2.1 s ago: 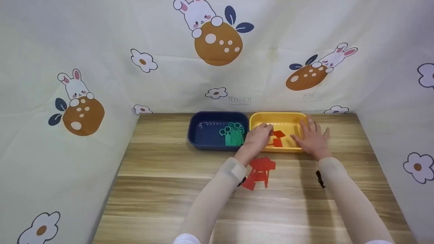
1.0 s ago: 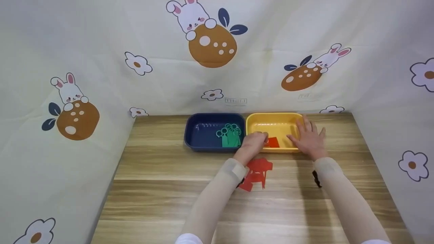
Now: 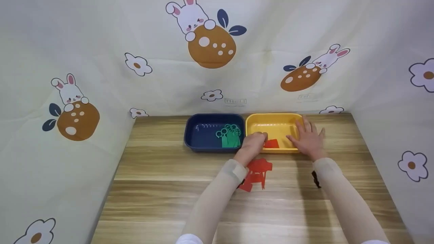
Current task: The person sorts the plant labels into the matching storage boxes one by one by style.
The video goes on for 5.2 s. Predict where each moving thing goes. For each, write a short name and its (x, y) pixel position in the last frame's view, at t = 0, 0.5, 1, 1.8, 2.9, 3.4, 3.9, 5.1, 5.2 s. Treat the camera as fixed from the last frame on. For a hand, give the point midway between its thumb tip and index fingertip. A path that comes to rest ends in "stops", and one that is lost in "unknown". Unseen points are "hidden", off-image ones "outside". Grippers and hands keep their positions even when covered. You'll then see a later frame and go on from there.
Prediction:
red T-shaped plant label: hidden hidden hidden hidden (257, 165) (257, 165) (257, 165) (262, 140) (264, 138)
left hand: (261, 145) (261, 143) (259, 146) (253, 163) (245, 172) (246, 173) (248, 170) (253, 146) (255, 144)

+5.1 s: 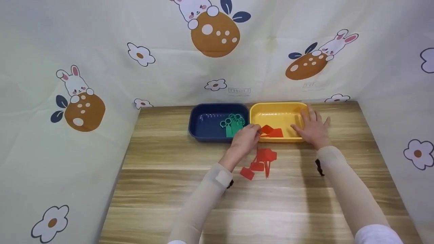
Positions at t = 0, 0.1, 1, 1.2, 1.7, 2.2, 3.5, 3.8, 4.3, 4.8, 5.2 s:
red T-shaped plant label: (267, 129) (268, 127) (276, 125) (276, 126) (275, 132) stops
left hand: (257, 136) (259, 133) (267, 129) (267, 131) (265, 135) (265, 135) (264, 131) (263, 132) (264, 137) (259, 147) (253, 157)

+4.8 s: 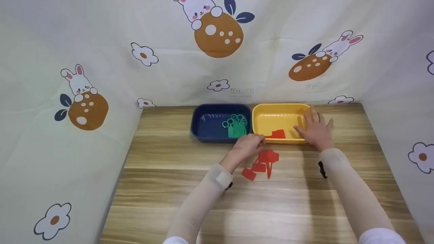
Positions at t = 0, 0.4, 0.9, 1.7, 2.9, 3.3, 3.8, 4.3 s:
red T-shaped plant label: (249, 174) (249, 174) (249, 174) (248, 174) (242, 165) (244, 167) (250, 165) (256, 162)
left hand: (261, 148) (255, 158) (253, 164) (249, 164) (246, 160) (246, 157) (247, 156) (251, 153)

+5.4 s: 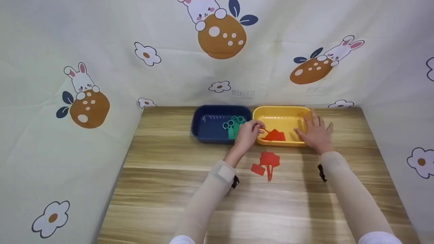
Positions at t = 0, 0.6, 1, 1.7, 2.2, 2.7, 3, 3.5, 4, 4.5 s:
left hand: (260, 128) (266, 130) (265, 135) (261, 132) (260, 133) (261, 139) (262, 145) (262, 156) (261, 160) (258, 161)

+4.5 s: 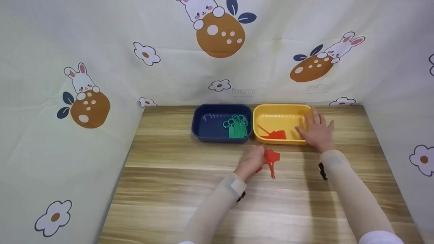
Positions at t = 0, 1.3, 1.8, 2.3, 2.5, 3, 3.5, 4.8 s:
red T-shaped plant label: (258, 169) (256, 168) (260, 168) (265, 163) (266, 160) (272, 154) (276, 141) (276, 135)
left hand: (259, 159) (260, 161) (262, 158) (265, 149) (265, 147) (265, 138) (264, 131) (262, 129)

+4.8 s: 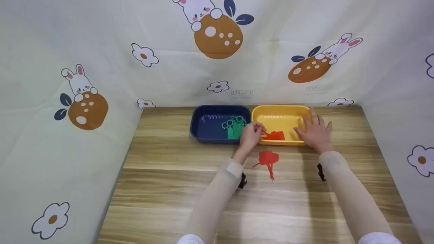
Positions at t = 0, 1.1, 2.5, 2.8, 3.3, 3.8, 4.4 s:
left hand: (260, 130) (259, 136) (253, 163) (253, 167) (251, 163) (252, 167) (254, 169)

